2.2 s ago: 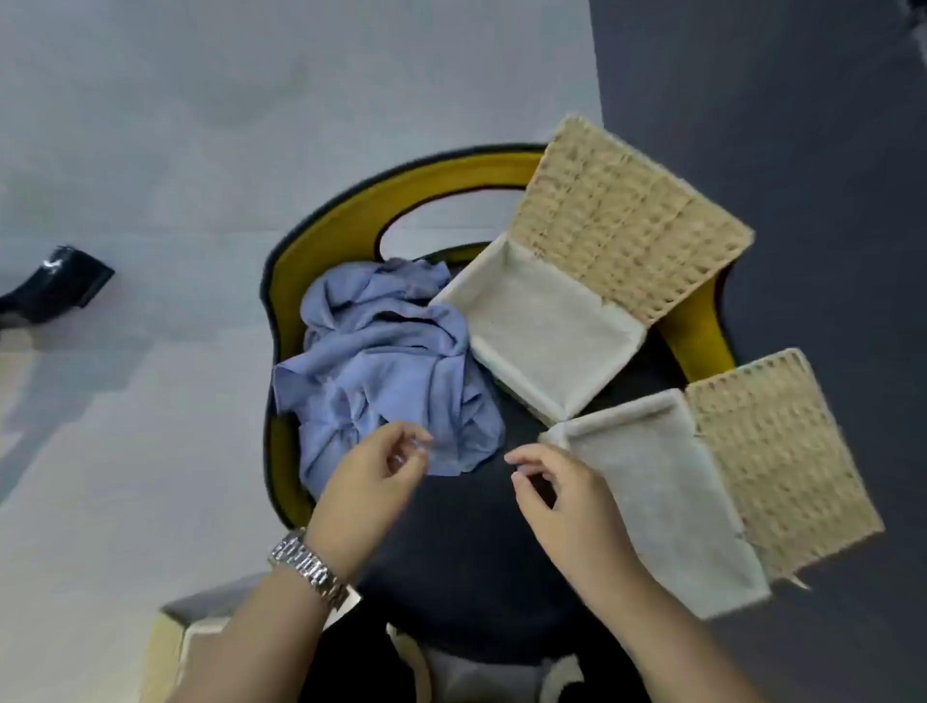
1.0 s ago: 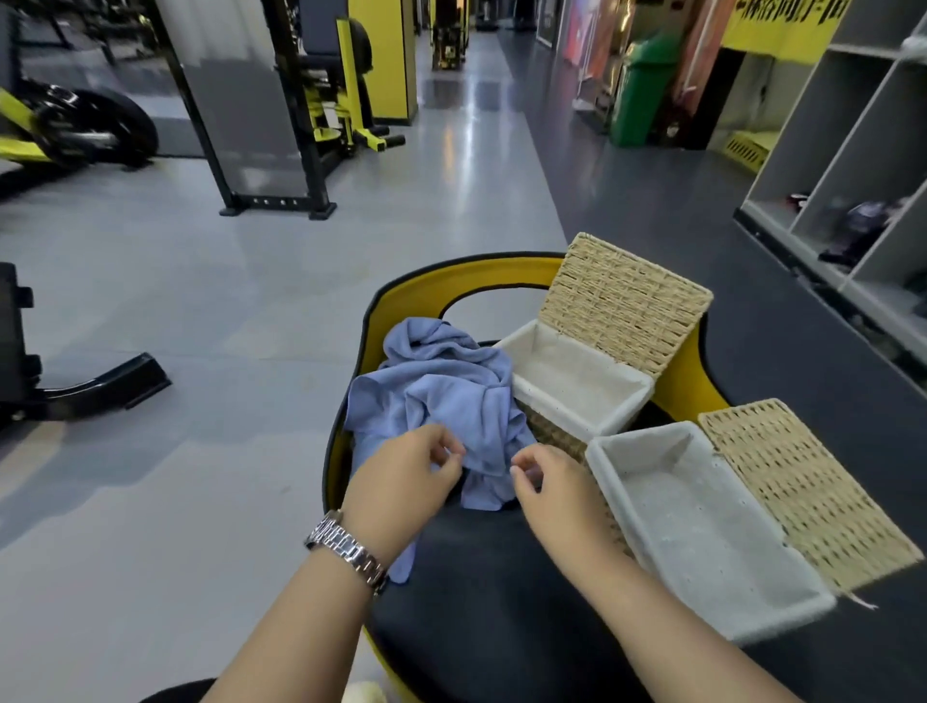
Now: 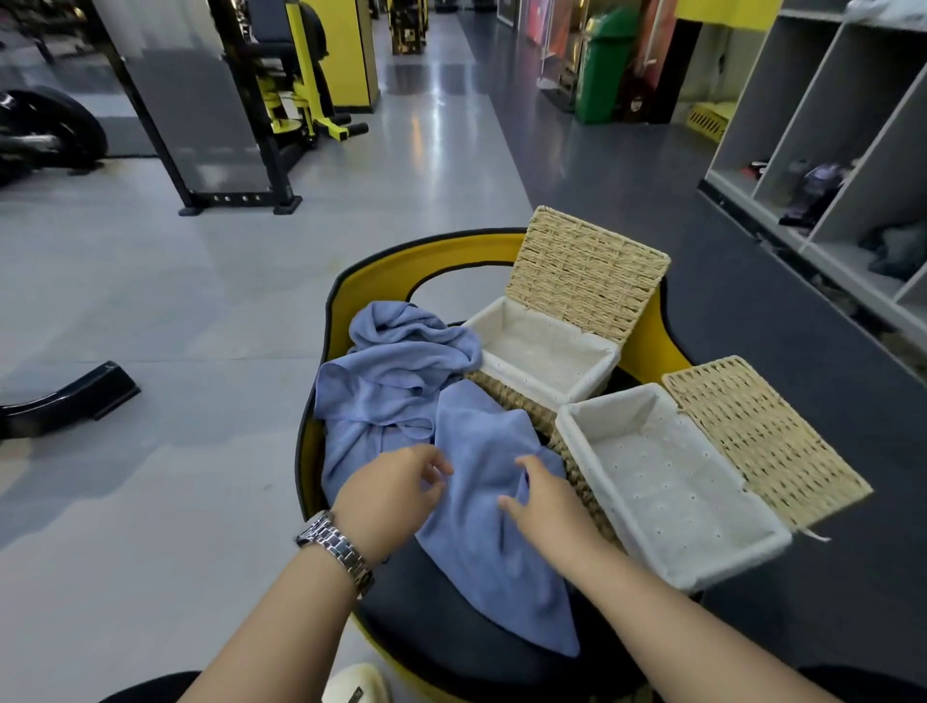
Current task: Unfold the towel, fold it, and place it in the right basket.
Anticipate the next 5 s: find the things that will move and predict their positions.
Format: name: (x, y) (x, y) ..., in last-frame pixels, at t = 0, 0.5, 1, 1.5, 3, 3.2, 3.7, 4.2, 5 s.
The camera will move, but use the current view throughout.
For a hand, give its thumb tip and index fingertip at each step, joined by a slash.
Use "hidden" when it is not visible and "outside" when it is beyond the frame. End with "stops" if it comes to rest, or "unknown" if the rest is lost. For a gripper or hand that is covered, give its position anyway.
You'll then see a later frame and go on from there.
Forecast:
blue towel: (485, 515) (475, 497) (490, 560) (505, 612) (518, 517) (511, 498) (630, 420) (590, 503) (597, 671)
left hand: (441, 478)/(452, 468) (441, 462)/(442, 435) (457, 485)/(459, 455) (479, 528)/(461, 525) (449, 442)/(421, 442) (405, 399)/(396, 392) (238, 282)/(222, 289) (184, 347)/(144, 362) (638, 376)/(589, 428)
right hand: (501, 495)/(515, 462) (504, 461)/(504, 459) (540, 628)/(504, 623) (488, 508)/(490, 443) (673, 420)/(673, 430) (783, 385)/(750, 394) outside outside (639, 367)/(630, 391)

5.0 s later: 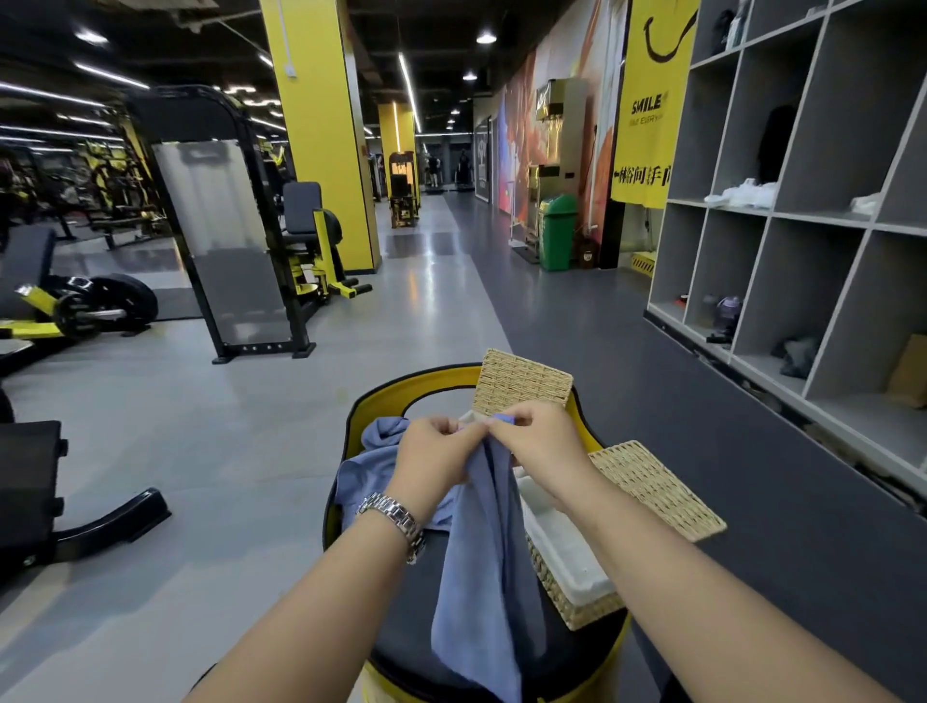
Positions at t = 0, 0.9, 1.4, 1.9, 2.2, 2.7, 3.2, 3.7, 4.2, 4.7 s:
blue towel: (485, 565) (509, 548) (521, 532) (523, 517) (478, 488) (463, 522) (441, 543) (440, 551) (441, 570) (433, 576)
left hand: (485, 425)/(463, 443) (487, 463)/(493, 452) (511, 561)/(470, 560) (393, 499)/(387, 513) (365, 423)/(363, 424) (328, 453)/(329, 445) (356, 482)/(350, 483) (354, 524)/(358, 517) (357, 621)/(361, 616) (360, 568)/(358, 565)
right hand: (486, 422)/(485, 433) (498, 425)/(487, 426) (526, 407)/(511, 409) (583, 401)/(570, 399) (595, 398)/(584, 392) (585, 422)/(573, 417) (511, 465)/(508, 463) (522, 502)/(509, 499) (563, 623)/(548, 614) (536, 614)/(513, 606)

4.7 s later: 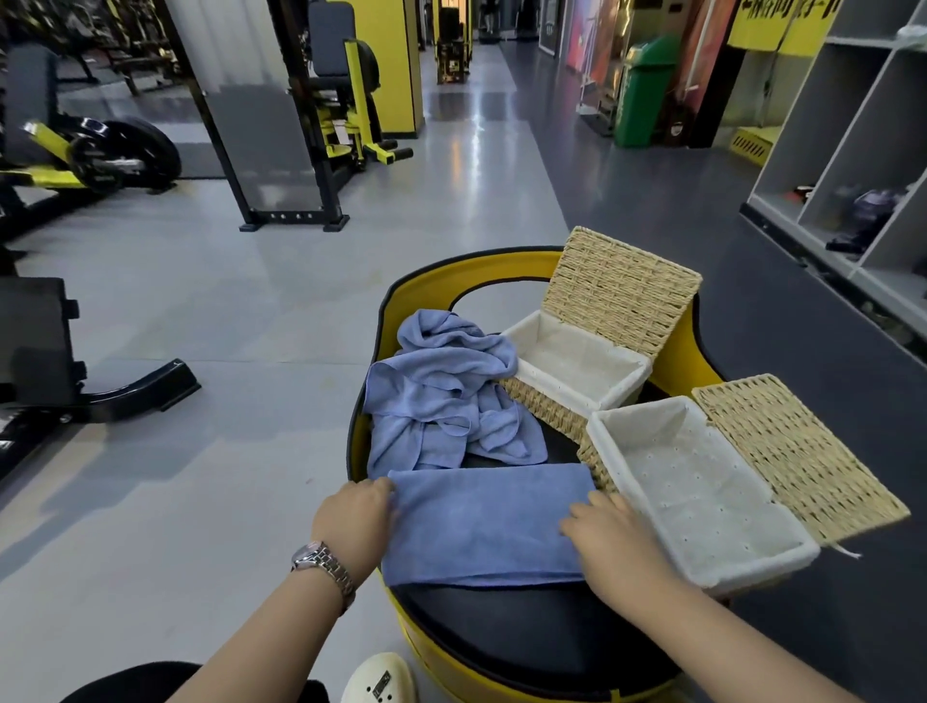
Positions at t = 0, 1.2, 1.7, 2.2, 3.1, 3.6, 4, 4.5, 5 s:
blue towel: (485, 525) (539, 511) (537, 517) (511, 550) (513, 527) (515, 543) (521, 560) (606, 453) (670, 420)
left hand: (392, 502)/(390, 494) (498, 484)/(531, 479) (523, 565)/(528, 546) (465, 550)/(451, 489) (463, 505)/(467, 493) (453, 530)/(470, 534) (493, 579)/(488, 504) (571, 482)/(560, 436) (637, 434)/(625, 404)
right hand: (623, 595)/(593, 580) (568, 488)/(578, 480) (567, 542)/(555, 528) (548, 528)/(533, 518) (565, 504)/(563, 491) (588, 547)/(564, 556) (560, 577)/(546, 494) (648, 466)/(632, 430) (696, 433)/(690, 421)

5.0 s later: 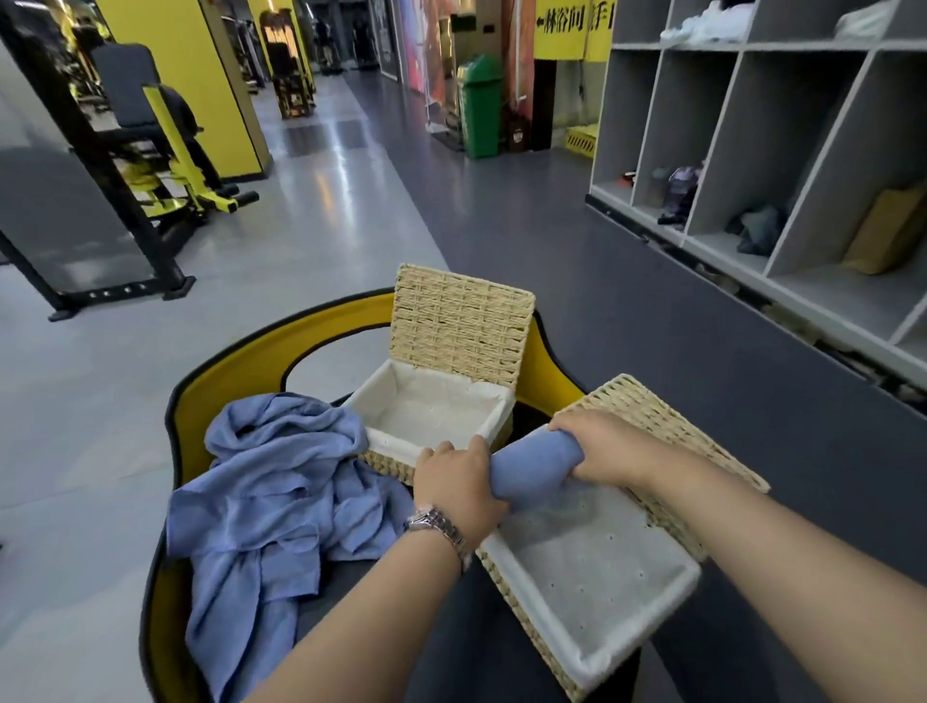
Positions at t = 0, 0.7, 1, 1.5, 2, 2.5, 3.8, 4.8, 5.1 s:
blue towel: (533, 465) (531, 494) (528, 498) (542, 496) stops
blue towel: (275, 449) (275, 449) (275, 449) (275, 449) (275, 449) (268, 473) (379, 605) (363, 541) (322, 602)
left hand: (502, 495)/(484, 461) (510, 501)/(486, 489) (497, 501)/(482, 498) (321, 559)/(323, 550) (207, 532)/(219, 500) (311, 544)/(316, 529) (300, 606)/(338, 587) (231, 556)/(230, 500) (149, 559)/(161, 549)
right hand: (563, 472)/(555, 459) (573, 475)/(546, 462) (572, 479)/(546, 462) (391, 538)/(394, 524) (350, 587)/(353, 585) (360, 516)/(364, 508) (365, 560)/(393, 567) (459, 491)/(443, 454) (468, 465)/(462, 449)

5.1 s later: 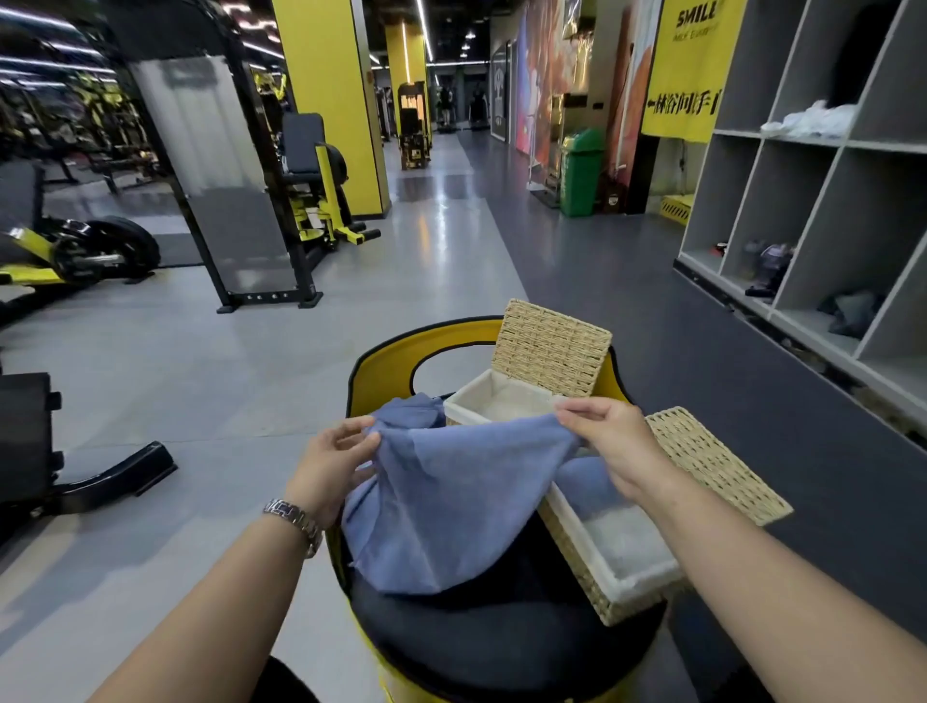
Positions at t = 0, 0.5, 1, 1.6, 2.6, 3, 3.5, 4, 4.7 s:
blue towel: (452, 493) (465, 458) (477, 440) (484, 448) (464, 545) (446, 509) (448, 538) (448, 546) (446, 546)
left hand: (379, 432)/(383, 430) (332, 346)/(334, 332) (328, 350)/(329, 344) (312, 328)/(303, 335) (339, 437)/(329, 443) (352, 452)/(352, 452) (348, 569)/(355, 563) (339, 573)/(362, 571) (378, 525)/(364, 518)
right hand: (559, 417)/(555, 409) (617, 339)/(610, 318) (628, 343)/(626, 311) (656, 312)/(655, 315) (579, 421)/(576, 419) (546, 437)/(537, 434) (561, 533)/(549, 539) (580, 602)/(571, 599) (474, 568)/(462, 575)

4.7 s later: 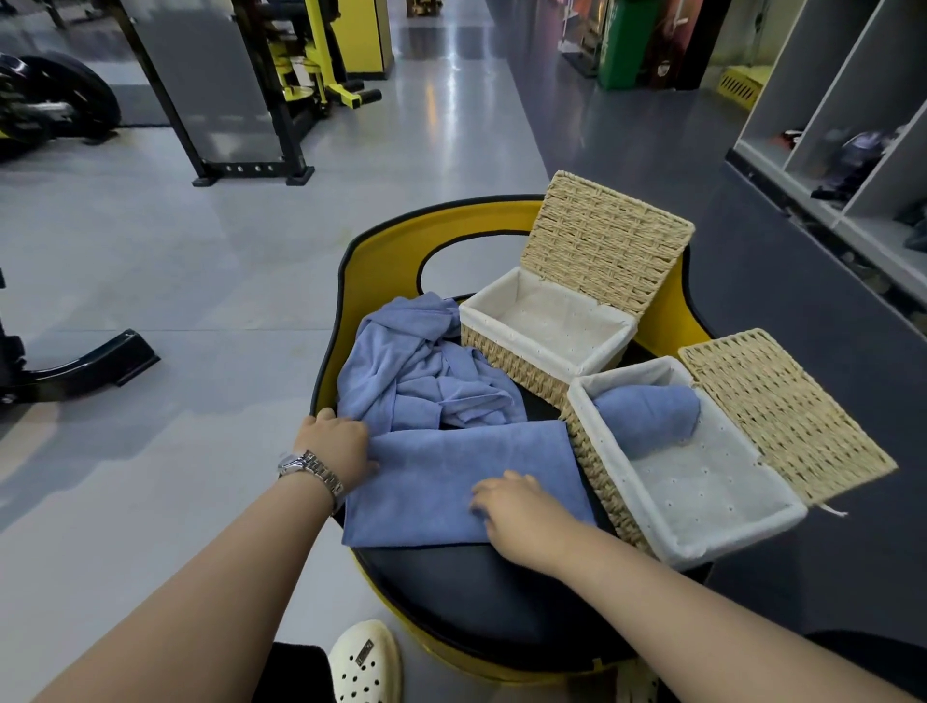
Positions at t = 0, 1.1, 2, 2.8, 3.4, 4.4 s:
blue towel: (461, 483) (515, 476) (495, 503) (492, 498) (495, 522) (655, 424)
left hand: (377, 453)/(361, 442) (488, 482)/(511, 468) (459, 479)/(471, 437) (447, 485)/(453, 455) (466, 527)/(451, 498) (620, 450)/(599, 414)
right hand: (494, 511)/(477, 515) (557, 493)/(545, 474) (511, 495)/(521, 428) (553, 484)/(549, 465) (529, 517)/(532, 489) (719, 439)/(682, 401)

